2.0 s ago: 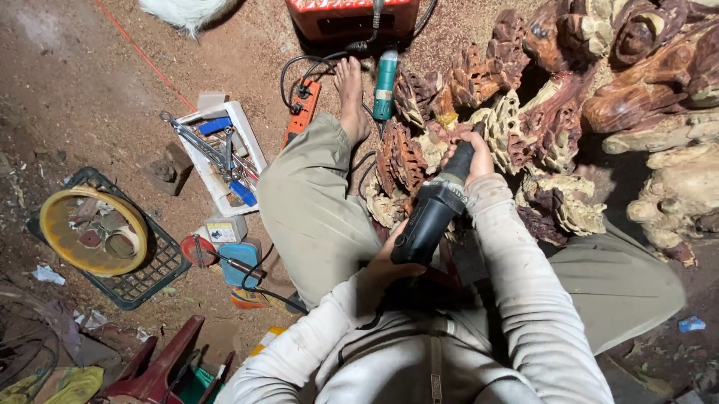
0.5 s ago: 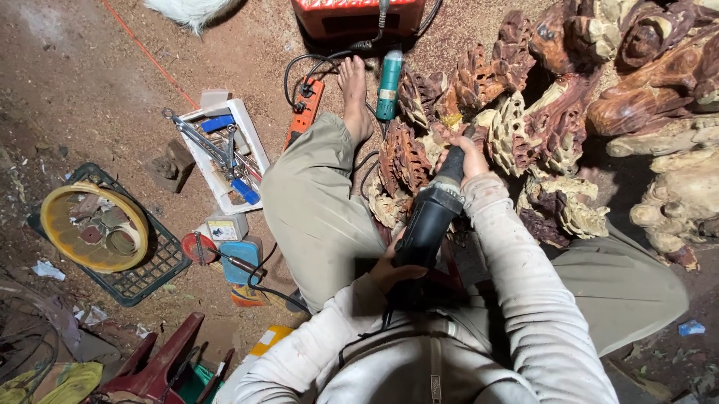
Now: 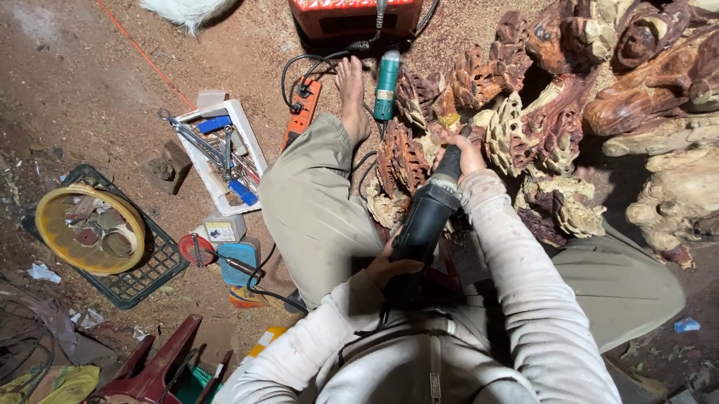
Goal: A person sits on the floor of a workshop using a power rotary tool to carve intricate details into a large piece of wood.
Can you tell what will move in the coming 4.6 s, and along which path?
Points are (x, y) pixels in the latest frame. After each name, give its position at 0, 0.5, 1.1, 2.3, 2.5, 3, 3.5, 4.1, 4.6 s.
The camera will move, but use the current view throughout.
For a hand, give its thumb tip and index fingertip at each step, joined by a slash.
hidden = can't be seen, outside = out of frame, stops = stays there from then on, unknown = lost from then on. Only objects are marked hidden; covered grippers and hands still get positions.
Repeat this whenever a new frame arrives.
black rotary die grinder: (428, 215) (422, 210) (421, 206) (421, 207) (417, 205) (416, 206) (419, 207) (415, 200) (408, 263)
left hand: (432, 263)/(415, 219) (419, 260)/(404, 224) (414, 250)/(405, 220) (414, 266)/(409, 206) (411, 254)/(400, 207) (409, 263)/(402, 207) (416, 265)/(404, 211) (417, 251)/(404, 199) (383, 334)/(383, 267)
right hand: (447, 138)/(445, 145) (444, 133)/(440, 139) (443, 133)/(442, 139) (453, 125)/(447, 131) (445, 123)/(441, 130) (448, 124)/(444, 132) (442, 127)/(440, 134) (444, 119)/(441, 127) (453, 179)/(443, 177)

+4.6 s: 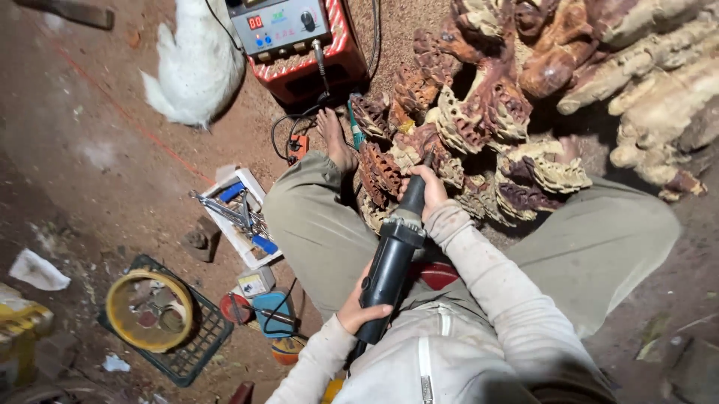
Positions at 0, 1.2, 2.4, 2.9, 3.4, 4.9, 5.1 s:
black rotary die grinder: (398, 248) (444, 245) (449, 230) (447, 229) (457, 233) (470, 223) (474, 219)
left hand: (388, 312)/(379, 258) (446, 313)/(416, 260) (478, 292)/(435, 243) (467, 295)/(428, 241) (469, 303)/(442, 248) (494, 286)/(457, 232) (500, 282)/(461, 230)
right hand: (413, 169)/(409, 173) (461, 159)/(453, 162) (447, 149)/(437, 151) (453, 149)/(438, 148) (456, 150)/(455, 152) (464, 141)/(457, 146) (466, 137)/(459, 141)

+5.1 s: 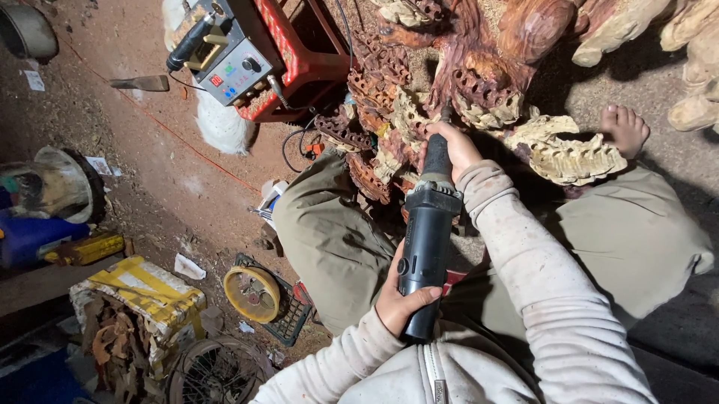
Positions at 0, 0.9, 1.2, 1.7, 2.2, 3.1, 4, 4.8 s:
black rotary die grinder: (430, 223) (421, 232) (420, 229) (417, 223) (405, 229) (410, 229) (404, 228) (396, 229)
left hand: (436, 297)/(413, 237) (429, 306)/(402, 249) (427, 301)/(400, 244) (422, 297)/(397, 239) (403, 302)/(381, 240) (413, 302)/(386, 244) (407, 300)/(385, 243) (395, 299)/(377, 243)
right hand: (430, 127)/(426, 132) (418, 139)/(417, 141) (419, 135)/(417, 137) (418, 130)/(414, 132) (417, 136)/(412, 142) (414, 136)/(411, 140) (408, 136)/(406, 141) (403, 137)/(402, 139)

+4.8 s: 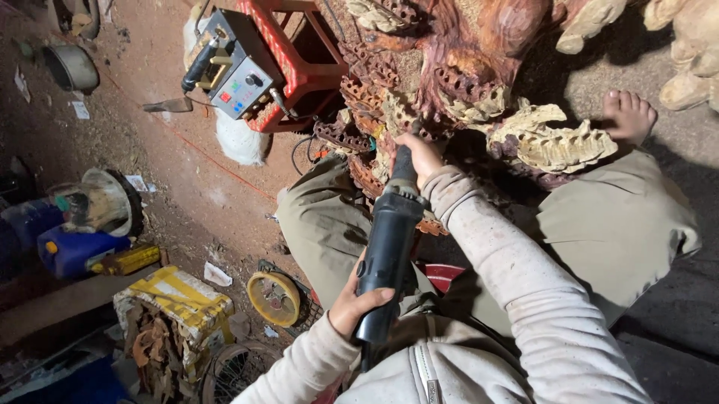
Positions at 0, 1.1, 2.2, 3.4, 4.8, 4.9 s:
right hand: (396, 139)/(397, 142) (398, 138)/(395, 146) (400, 133)/(397, 138) (408, 141)/(407, 144) stops

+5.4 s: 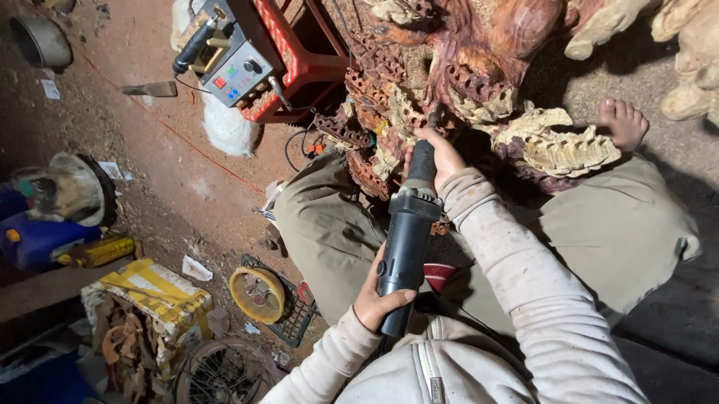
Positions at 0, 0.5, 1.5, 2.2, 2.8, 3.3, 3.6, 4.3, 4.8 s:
black rotary die grinder: (411, 226) (415, 223) (410, 238) (406, 234) (400, 231) (399, 233) (400, 236) (404, 234) (408, 233)
left hand: (410, 299)/(389, 241) (422, 290)/(394, 234) (412, 310)/(388, 255) (412, 306)/(386, 251) (403, 305)/(377, 247) (403, 308)/(378, 250) (406, 309)/(381, 254) (408, 307)/(384, 250) (411, 306)/(385, 250)
right hand: (417, 131)/(413, 134) (422, 125)/(424, 138) (411, 146)/(408, 150) (405, 141)/(403, 147) (406, 139)/(405, 146) (405, 141)/(402, 148) (401, 146)/(397, 152) (405, 145)/(403, 148) (409, 146)/(406, 148)

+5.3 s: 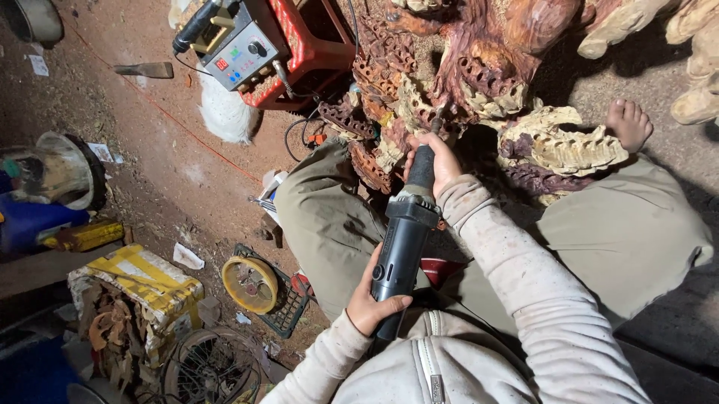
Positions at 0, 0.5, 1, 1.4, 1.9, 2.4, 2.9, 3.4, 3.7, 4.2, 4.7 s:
left hand: (406, 305)/(382, 244) (407, 302)/(383, 243) (407, 296)/(383, 239) (423, 291)/(391, 234) (407, 289)/(381, 233) (409, 290)/(381, 231) (413, 289)/(384, 231) (401, 299)/(381, 239) (406, 294)/(384, 238) (411, 297)/(388, 241) (410, 302)/(386, 243)
right hand: (421, 137)/(409, 138) (420, 138)/(412, 140) (423, 128)/(418, 135) (417, 122)/(416, 138) (418, 121)/(407, 136) (416, 121)/(412, 135) (421, 121)/(409, 133) (422, 130)/(412, 139) (426, 130)/(417, 139) (422, 136)/(414, 143) (420, 140)/(417, 144)

